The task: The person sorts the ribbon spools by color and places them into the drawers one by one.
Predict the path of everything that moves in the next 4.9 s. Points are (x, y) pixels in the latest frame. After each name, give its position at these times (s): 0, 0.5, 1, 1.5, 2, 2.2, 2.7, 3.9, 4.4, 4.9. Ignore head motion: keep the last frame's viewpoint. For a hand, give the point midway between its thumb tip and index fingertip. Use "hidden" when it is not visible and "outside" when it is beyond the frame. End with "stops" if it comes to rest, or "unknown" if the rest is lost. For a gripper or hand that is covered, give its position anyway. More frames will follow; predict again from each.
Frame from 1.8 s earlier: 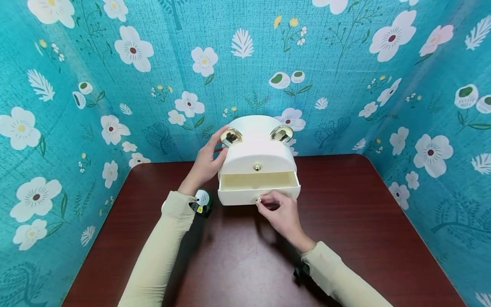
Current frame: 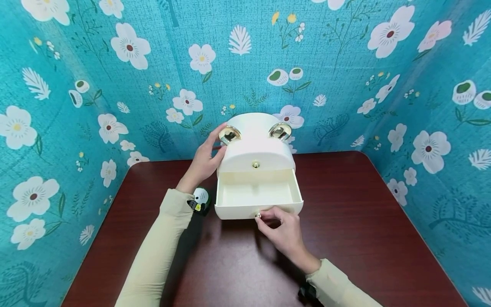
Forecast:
green ribbon spool: (201, 196) (201, 196) (201, 196) (201, 196) (201, 196) (201, 196) (201, 196) (197, 198) (194, 192) (196, 184)
left hand: (230, 135) (230, 135) (230, 135) (226, 139) (205, 162) (200, 173) (201, 193) (203, 198) (200, 193) (202, 185)

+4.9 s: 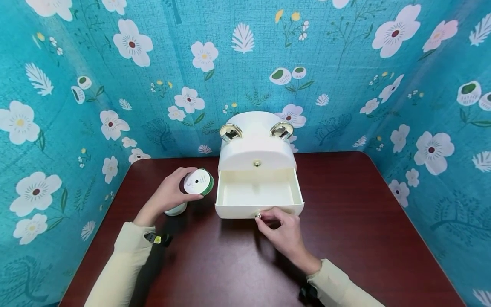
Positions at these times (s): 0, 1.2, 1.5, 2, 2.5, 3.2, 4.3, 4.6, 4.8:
green ribbon spool: (198, 182) (214, 181) (223, 184) (234, 184) (243, 186) (249, 189) (250, 195) stops
left hand: (203, 183) (219, 183) (229, 186) (240, 186) (249, 188) (255, 190) (254, 194) (254, 193) (255, 190)

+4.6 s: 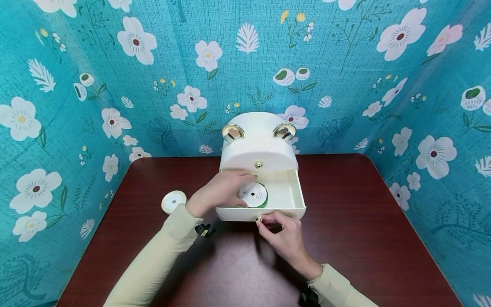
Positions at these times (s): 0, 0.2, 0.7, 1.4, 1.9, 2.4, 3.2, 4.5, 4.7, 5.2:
white middle drawer with gold knob: (261, 203) (261, 202) (260, 202) (261, 203) (260, 202) (261, 202) (260, 199) (259, 192) (259, 190) (259, 188)
left hand: (256, 194) (257, 190) (248, 168) (232, 141) (236, 142) stops
right hand: (263, 222) (263, 222) (263, 222) (263, 223) (263, 223) (264, 223) (263, 219) (263, 206) (263, 203) (262, 199)

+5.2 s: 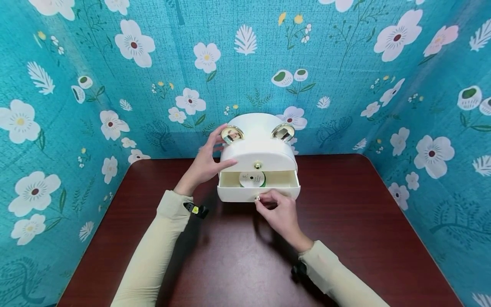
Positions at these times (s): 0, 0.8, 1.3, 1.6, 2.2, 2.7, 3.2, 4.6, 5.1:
white middle drawer with gold knob: (259, 189) (258, 186) (259, 184) (258, 183) stops
right hand: (262, 200) (261, 194) (262, 191) (261, 189) (261, 186) stops

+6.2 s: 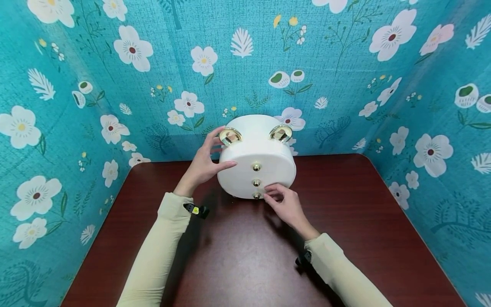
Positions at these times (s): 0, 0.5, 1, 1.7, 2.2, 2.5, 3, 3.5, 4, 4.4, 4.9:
right hand: (268, 193) (263, 197) (263, 197) (259, 197) stops

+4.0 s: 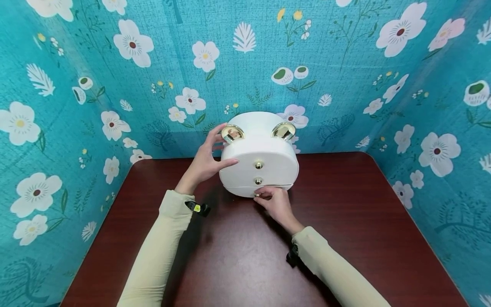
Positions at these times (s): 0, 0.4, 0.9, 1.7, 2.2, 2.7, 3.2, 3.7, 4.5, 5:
white curved bottom drawer with gold knob: (259, 192) (259, 192) (258, 191) (258, 192) (258, 193) (258, 194) (258, 197) (259, 199) (260, 203) (260, 205)
right hand: (258, 196) (259, 196) (258, 197) (258, 193) (259, 197) (259, 201) (259, 205) (259, 211) (260, 218) (260, 221)

